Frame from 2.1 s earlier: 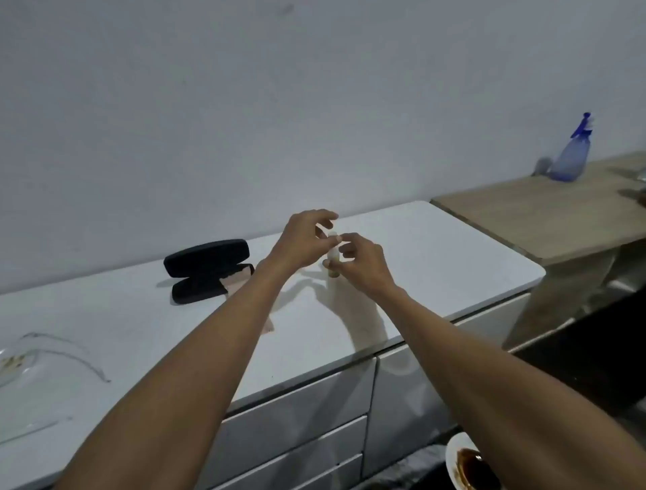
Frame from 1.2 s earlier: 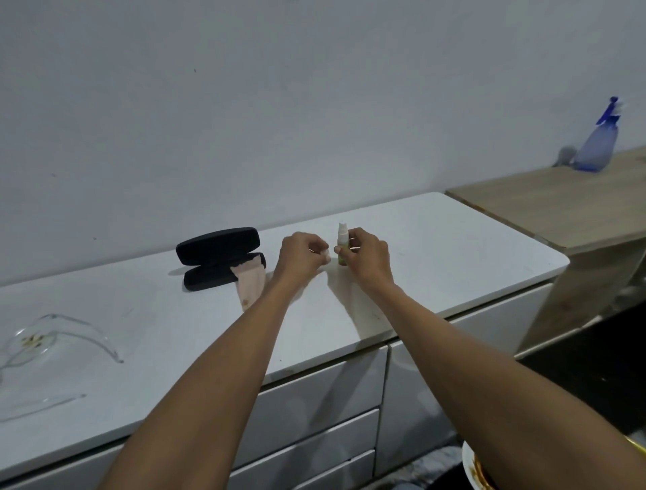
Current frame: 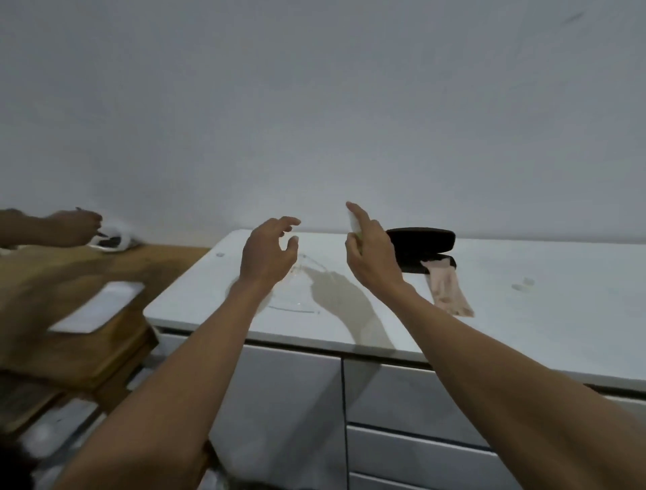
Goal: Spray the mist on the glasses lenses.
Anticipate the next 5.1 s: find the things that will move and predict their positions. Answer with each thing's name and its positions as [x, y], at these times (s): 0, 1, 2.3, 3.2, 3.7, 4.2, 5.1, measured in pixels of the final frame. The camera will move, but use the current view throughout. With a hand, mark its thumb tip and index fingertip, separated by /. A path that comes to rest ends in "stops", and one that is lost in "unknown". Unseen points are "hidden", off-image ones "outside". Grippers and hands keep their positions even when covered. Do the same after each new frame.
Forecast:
small spray bottle with green label: [355, 226] [355, 235] [324, 246] [289, 251] [349, 247] [345, 252] [320, 257]
clear-framed glasses: [296, 275] [275, 272] [295, 241] [295, 238] [293, 238] [298, 237] [309, 232]
left hand: [294, 239]/[299, 224] [247, 270]/[247, 262] [261, 245]/[260, 241] [262, 243]/[261, 238] [258, 243]/[256, 238] [260, 241]/[258, 236] [272, 236]/[270, 231]
right hand: [355, 234]/[348, 201] [355, 244]/[350, 211] [322, 243]/[317, 225] [289, 249]/[282, 231] [350, 240]/[346, 232] [344, 241]/[336, 233] [321, 247]/[314, 238]

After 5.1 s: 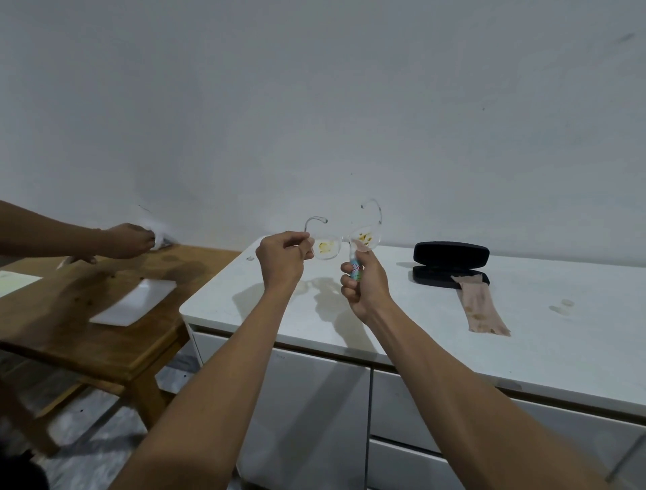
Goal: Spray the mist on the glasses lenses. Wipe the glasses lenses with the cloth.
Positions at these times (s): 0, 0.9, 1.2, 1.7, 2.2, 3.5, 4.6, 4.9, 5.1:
small spray bottle with green label: [355, 266] [632, 295] [634, 304] [631, 313] stops
clear-framed glasses: [344, 240] [411, 255] [417, 260] [408, 266] [396, 267] [394, 260] [386, 271] [391, 264] [397, 254]
peach cleaning cloth: [481, 306] [481, 306] [481, 306] [481, 306] [474, 297] [404, 271] [400, 286] [408, 274] [412, 257]
left hand: [309, 243]/[307, 238] [377, 256]/[376, 251] [383, 259]/[383, 254] [374, 265]/[373, 260] [364, 265]/[364, 261] [357, 261]/[357, 258] [350, 265]/[350, 261] [352, 264]/[353, 262] [361, 254]/[363, 252]
right hand: [356, 256]/[350, 246] [620, 291]/[636, 283] [619, 305]/[637, 293] [494, 303]/[488, 298] [475, 321]/[469, 313] [416, 248]/[413, 248] [407, 280]/[405, 272] [417, 267]/[416, 259] [421, 247]/[425, 242]

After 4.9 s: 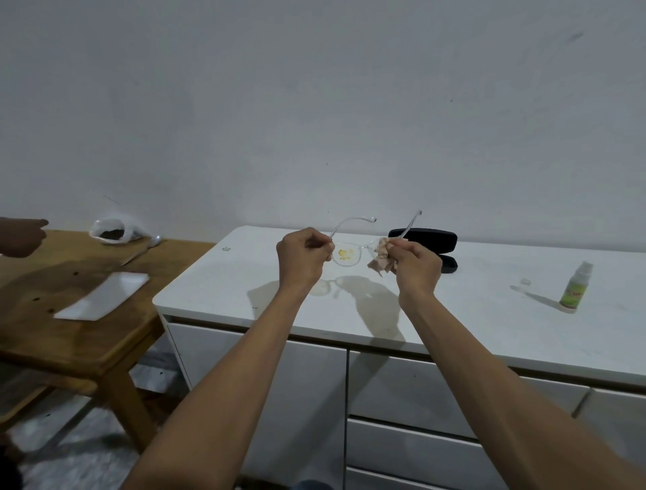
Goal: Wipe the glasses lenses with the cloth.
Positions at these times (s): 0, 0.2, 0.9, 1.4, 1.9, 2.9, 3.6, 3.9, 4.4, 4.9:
clear-framed glasses: [364, 249] [370, 239] [365, 264] [380, 238] [359, 256] [369, 251] [372, 243] [366, 245] [358, 252] [353, 256]
peach cleaning cloth: [382, 258] [385, 242] [385, 283] [388, 241] [372, 272] [378, 264] [386, 242] [375, 256] [379, 274] [374, 273]
left hand: [328, 249]/[328, 247] [335, 239]/[338, 236] [330, 257]/[328, 255] [345, 237]/[344, 237] [325, 250]/[321, 250] [335, 247]/[330, 247] [334, 242]/[330, 245] [331, 243]/[328, 244] [323, 250]/[318, 251] [317, 254]/[316, 256]
right hand: [390, 252]/[389, 243] [393, 231]/[397, 227] [388, 275]/[384, 267] [394, 232]/[399, 226] [377, 264]/[374, 261] [382, 252]/[381, 247] [398, 235]/[396, 229] [382, 246]/[380, 242] [376, 255]/[375, 247] [375, 261]/[373, 258]

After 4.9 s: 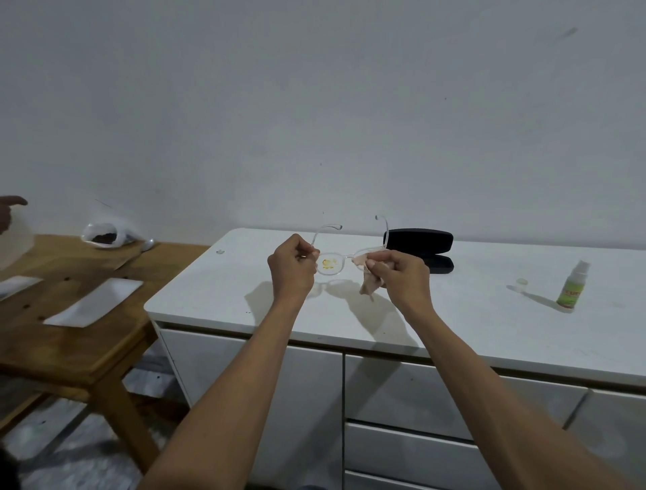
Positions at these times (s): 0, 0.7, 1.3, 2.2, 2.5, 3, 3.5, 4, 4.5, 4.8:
clear-framed glasses: [347, 259] [340, 249] [343, 231] [351, 237] [348, 249] [360, 231] [354, 248] [360, 240] [351, 248] [361, 237]
peach cleaning cloth: [368, 276] [353, 276] [315, 245] [327, 251] [328, 279] [328, 277] [328, 274] [336, 261] [330, 277] [336, 254]
left hand: [311, 257]/[310, 259] [304, 252]/[304, 254] [301, 250]/[303, 249] [315, 248]/[314, 249] [310, 258]/[308, 259] [324, 249]/[324, 250] [315, 260]/[316, 259] [321, 253]/[319, 254] [308, 258]/[311, 255] [322, 252]/[322, 254]
right hand: [370, 263]/[368, 260] [363, 267]/[354, 264] [311, 245]/[311, 239] [327, 252]/[324, 242] [331, 268]/[326, 271] [342, 250]/[339, 244] [330, 259]/[327, 267] [341, 255]/[336, 254] [333, 269]/[331, 275] [342, 255]/[336, 246]

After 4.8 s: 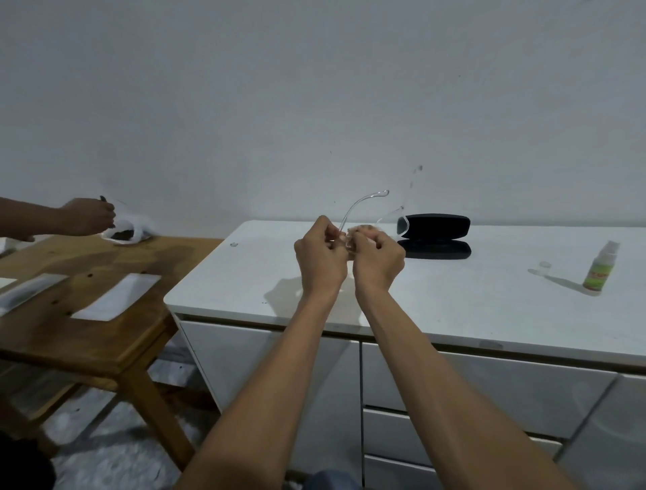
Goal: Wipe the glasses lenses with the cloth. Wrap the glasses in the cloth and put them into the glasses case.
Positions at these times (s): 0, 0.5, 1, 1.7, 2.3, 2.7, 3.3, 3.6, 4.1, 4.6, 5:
clear-framed glasses: [374, 224] [365, 241] [311, 234] [294, 254] stops
peach cleaning cloth: [350, 242] [345, 272] [386, 248] [388, 252] [429, 226] [481, 231] [479, 237] [475, 237] [457, 238] [444, 269] [436, 295]
left hand: [335, 240]/[336, 242] [322, 246]/[320, 248] [278, 245]/[282, 243] [256, 270]/[267, 259] [416, 207]/[407, 225] [453, 207]/[452, 205] [466, 191]/[453, 197] [438, 219]/[431, 212] [413, 217]/[410, 217] [403, 264]/[406, 261] [416, 271]/[406, 282]
right hand: [356, 243]/[349, 234] [347, 265]/[343, 267] [397, 240]/[391, 236] [394, 255]/[386, 248] [423, 198]/[426, 201] [462, 201]/[465, 204] [465, 203]/[463, 208] [485, 207]/[482, 207] [482, 211]/[478, 212] [473, 259]/[459, 261] [465, 269]/[463, 280]

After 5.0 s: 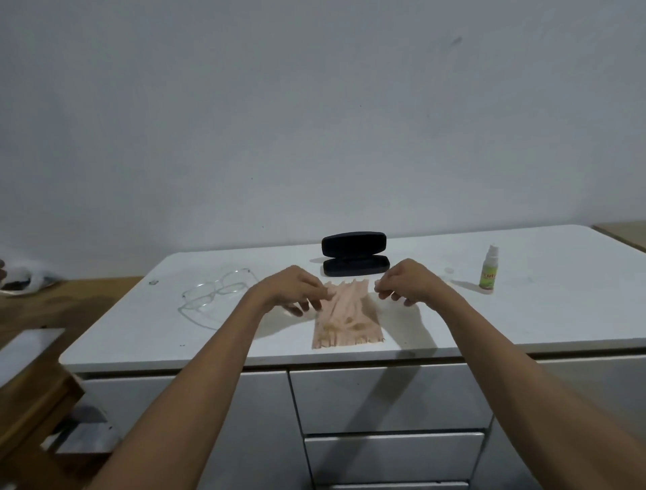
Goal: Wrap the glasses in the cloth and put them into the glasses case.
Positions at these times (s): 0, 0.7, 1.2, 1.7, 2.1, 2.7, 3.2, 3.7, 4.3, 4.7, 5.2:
clear-framed glasses: [216, 289] [216, 289] [216, 289] [216, 289] [216, 289] [214, 288] [241, 279] [341, 284] [345, 298] [342, 301] [342, 304]
left hand: [333, 292]/[327, 303] [319, 288]/[322, 289] [312, 282]/[314, 274] [325, 296]/[322, 293] [277, 284]/[276, 276] [190, 315]/[193, 299] [206, 283]/[202, 282] [304, 269]/[307, 268] [308, 289]/[314, 275] [300, 283]/[308, 282] [312, 290]/[316, 289]
right hand: [380, 284]/[381, 294] [369, 281]/[362, 282] [368, 277]/[359, 274] [360, 296]/[354, 294] [322, 290]/[316, 279] [276, 301]/[262, 297] [280, 253]/[273, 255] [380, 244]/[366, 240] [386, 269]/[372, 257] [389, 271]/[377, 270] [365, 284]/[365, 281]

